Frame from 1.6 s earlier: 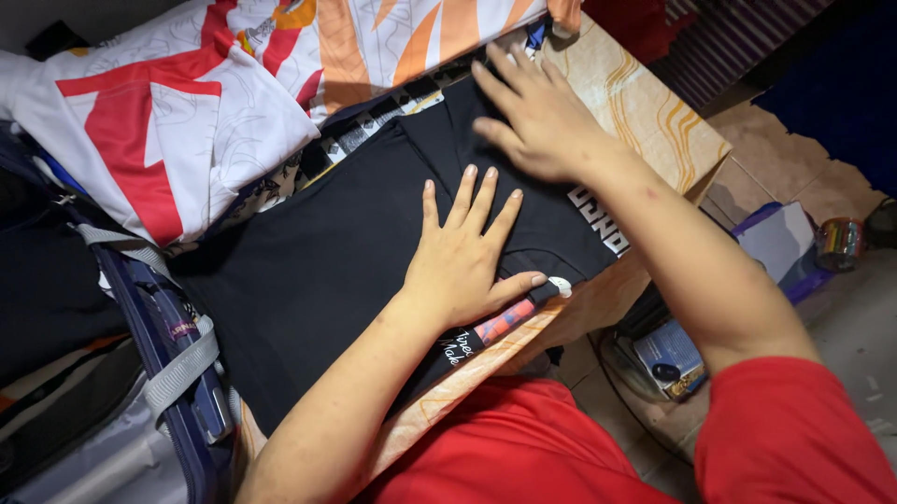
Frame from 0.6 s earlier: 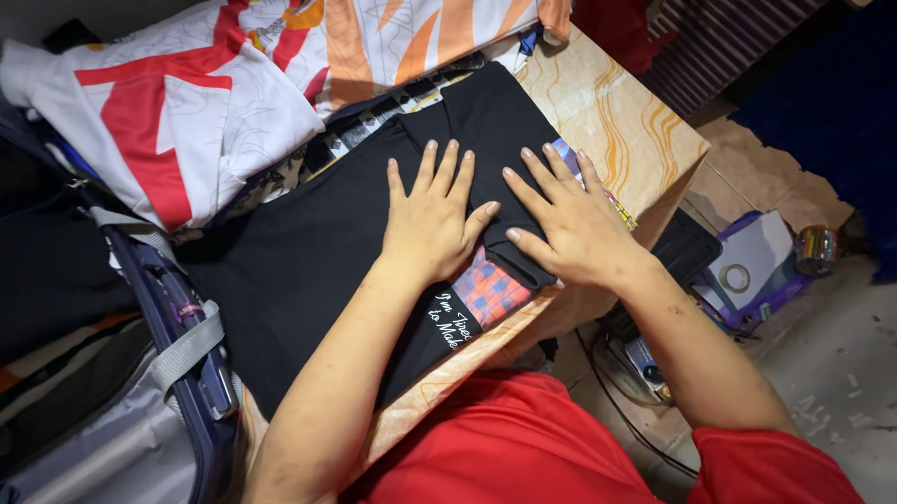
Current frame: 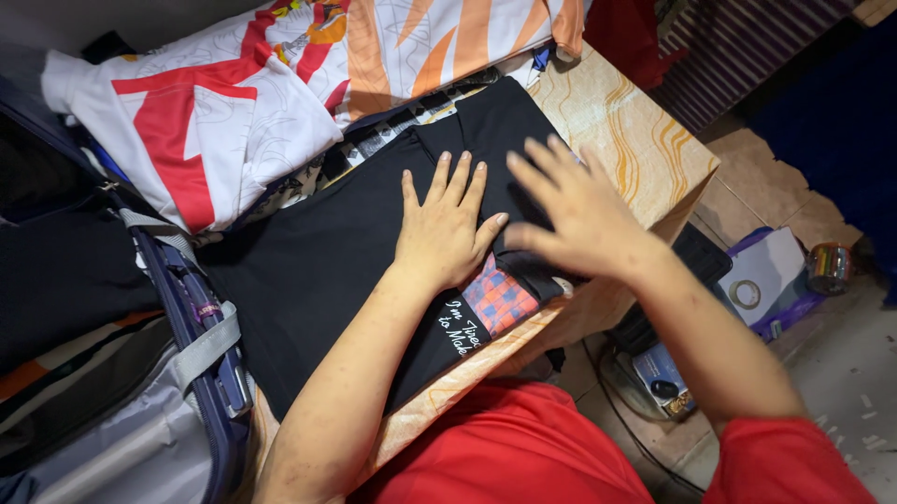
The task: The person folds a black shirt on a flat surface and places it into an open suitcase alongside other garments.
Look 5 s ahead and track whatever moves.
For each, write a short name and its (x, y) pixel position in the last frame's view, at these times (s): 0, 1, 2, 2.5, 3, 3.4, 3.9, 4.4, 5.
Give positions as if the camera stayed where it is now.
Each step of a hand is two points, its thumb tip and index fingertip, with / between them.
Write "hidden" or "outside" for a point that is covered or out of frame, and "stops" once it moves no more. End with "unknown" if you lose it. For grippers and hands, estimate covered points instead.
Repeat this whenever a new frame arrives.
black graphic T-shirt: (388, 249) (404, 245) (427, 247) (418, 264) (388, 286) (394, 285) (392, 286) (380, 283) (376, 285)
left hand: (503, 218)/(480, 163) (474, 203)/(451, 163) (411, 211)/(368, 162) (413, 158)/(427, 155) (378, 179)/(413, 174) (385, 167)/(422, 164) (436, 215)/(392, 164) (468, 259)/(426, 200) (445, 252)/(427, 206)
right hand: (506, 250)/(511, 158) (551, 167)/(550, 107) (596, 170)/(589, 94) (544, 202)/(499, 138) (460, 314)/(435, 241) (468, 307)/(452, 234) (464, 312)/(452, 235) (447, 206)/(431, 149) (423, 182)/(409, 127)

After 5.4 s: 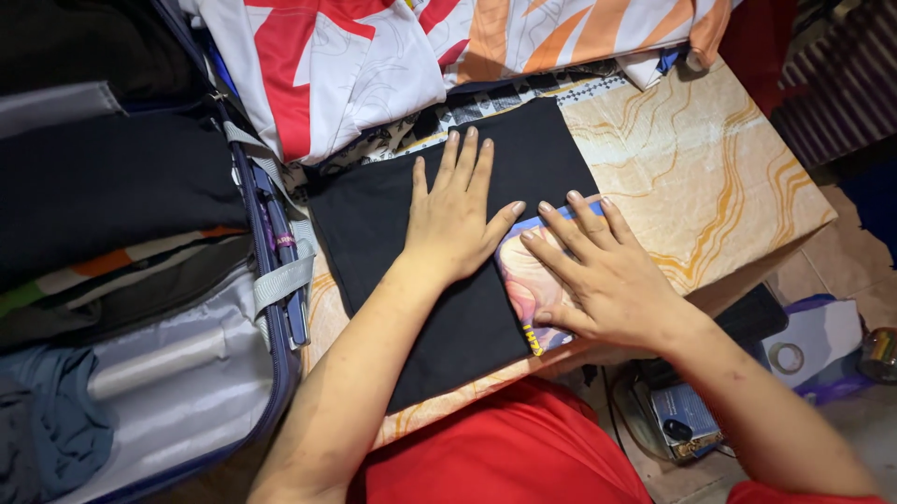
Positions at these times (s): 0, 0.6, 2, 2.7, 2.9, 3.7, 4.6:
left hand: (520, 209)/(488, 142) (450, 170)/(434, 130) (463, 142)/(452, 128) (467, 132)/(455, 128) (465, 130)/(453, 126) (465, 137)/(457, 123) (526, 176)/(513, 122)
right hand: (536, 313)/(529, 233) (505, 187)/(495, 141) (533, 116)/(536, 108) (537, 105)/(544, 104) (537, 101)/(549, 108) (528, 103)/(537, 102) (521, 321)/(527, 229)

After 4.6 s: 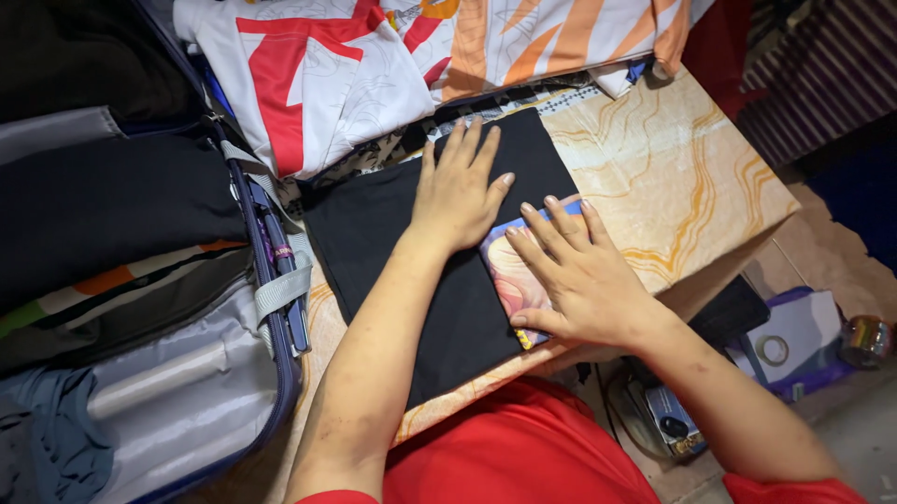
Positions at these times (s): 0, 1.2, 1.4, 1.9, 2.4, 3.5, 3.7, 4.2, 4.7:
black graphic T-shirt: (462, 255) (555, 198) (548, 197) (556, 200) stops
left hand: (510, 178)/(494, 128) (519, 193)/(495, 142) (527, 200)/(502, 147) stops
right hand: (513, 317)/(513, 227) (645, 136)/(662, 80) (588, 162)/(606, 102) (572, 185)/(586, 121) (535, 148)/(551, 83) (565, 225)/(573, 154) (536, 186)/(536, 128) (542, 173)/(547, 115) (568, 216)/(578, 147)

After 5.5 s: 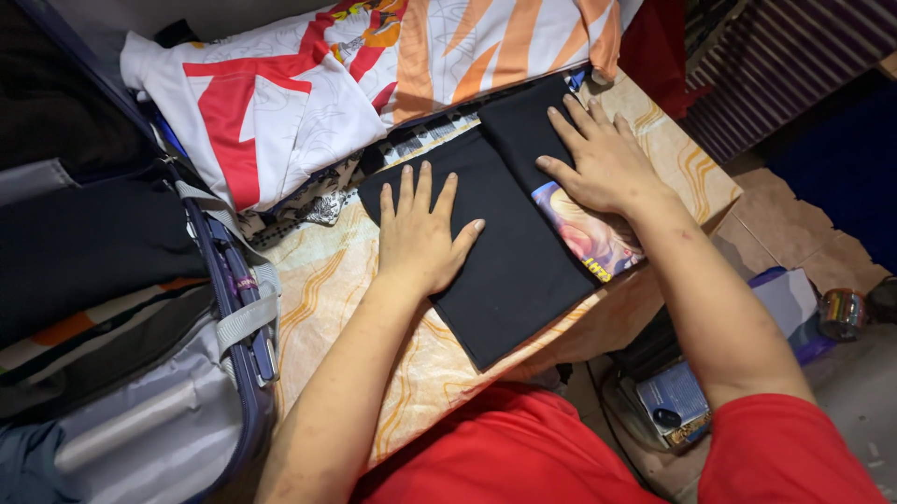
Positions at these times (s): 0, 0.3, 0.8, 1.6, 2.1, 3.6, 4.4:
black graphic T-shirt: (512, 217) (515, 215) (514, 217) (514, 210) (517, 209) (508, 213) (462, 240)
left hand: (480, 221)/(449, 172) (480, 222)/(450, 173) (480, 221)/(451, 170) (480, 221)/(452, 171) (479, 221)/(451, 170) (486, 186)/(486, 173) (409, 166)/(425, 161)
right hand: (542, 161)/(555, 107) (553, 156)/(565, 104) (501, 166)/(502, 107) (544, 227)/(547, 163) (545, 244)/(551, 172) (577, 169)/(580, 122) (466, 328)/(453, 248)

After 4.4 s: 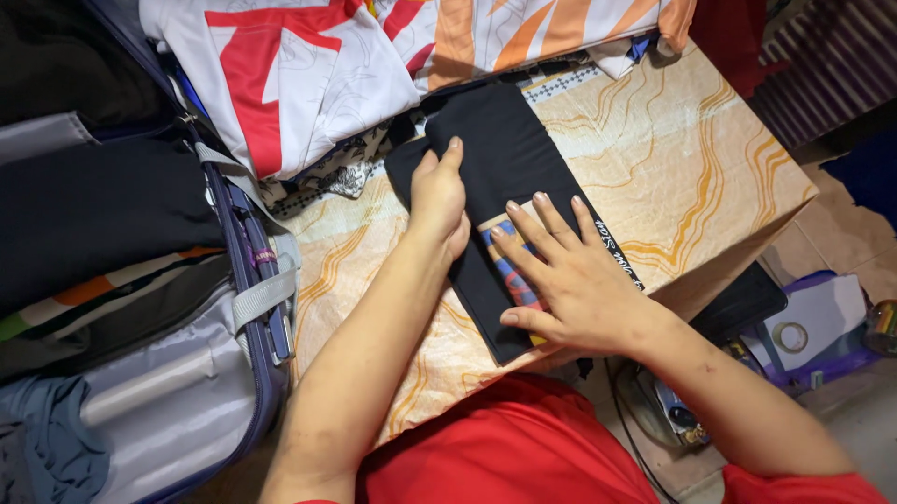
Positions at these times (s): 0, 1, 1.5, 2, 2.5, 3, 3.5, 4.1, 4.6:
black graphic T-shirt: (505, 224) (501, 217) (498, 217) (506, 217) (503, 217) (498, 212) (509, 215) (482, 218) (495, 227)
left hand: (455, 138)/(471, 134) (536, 251)/(513, 187) (506, 175)/(502, 131) (485, 157)/(464, 104) (554, 137)/(546, 98) (522, 103)/(518, 75) (517, 224)/(459, 167) (458, 214)/(446, 162) (447, 213)/(430, 167)
right hand: (502, 318)/(497, 233) (473, 151)/(464, 100) (517, 295)/(513, 209) (519, 325)/(519, 222) (520, 322)/(522, 222) (532, 272)/(525, 202) (471, 141)/(465, 97) (473, 201)/(461, 153) (557, 235)/(555, 184)

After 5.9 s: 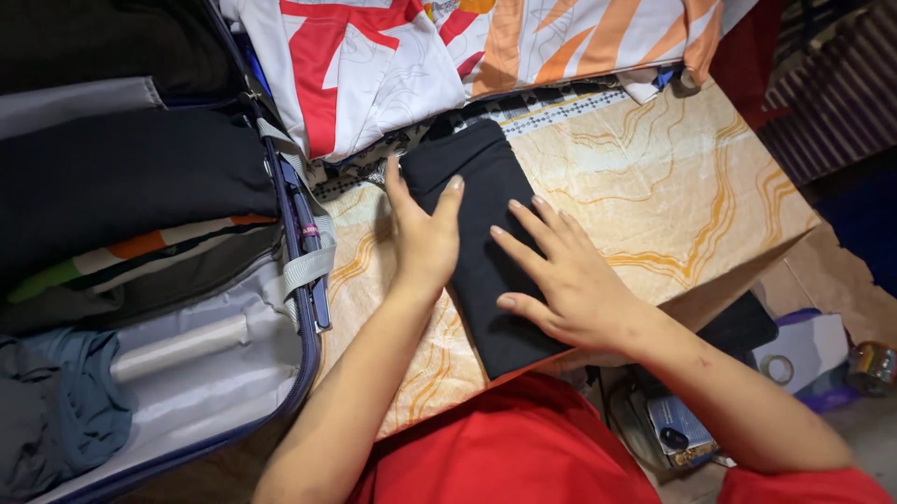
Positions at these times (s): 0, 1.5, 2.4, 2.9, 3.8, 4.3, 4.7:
black graphic T-shirt: (488, 245) (508, 219) (489, 212) (488, 209) (477, 210) stops
left hand: (454, 180)/(406, 156) (388, 179)/(366, 168) (376, 184)/(349, 177) (368, 173)/(363, 161) (421, 193)/(363, 164) (389, 168)/(359, 181) (378, 162)/(366, 167)
right hand: (501, 300)/(493, 233) (601, 163)/(593, 106) (559, 140)/(568, 123) (566, 134)/(570, 126) (529, 185)/(527, 125) stops

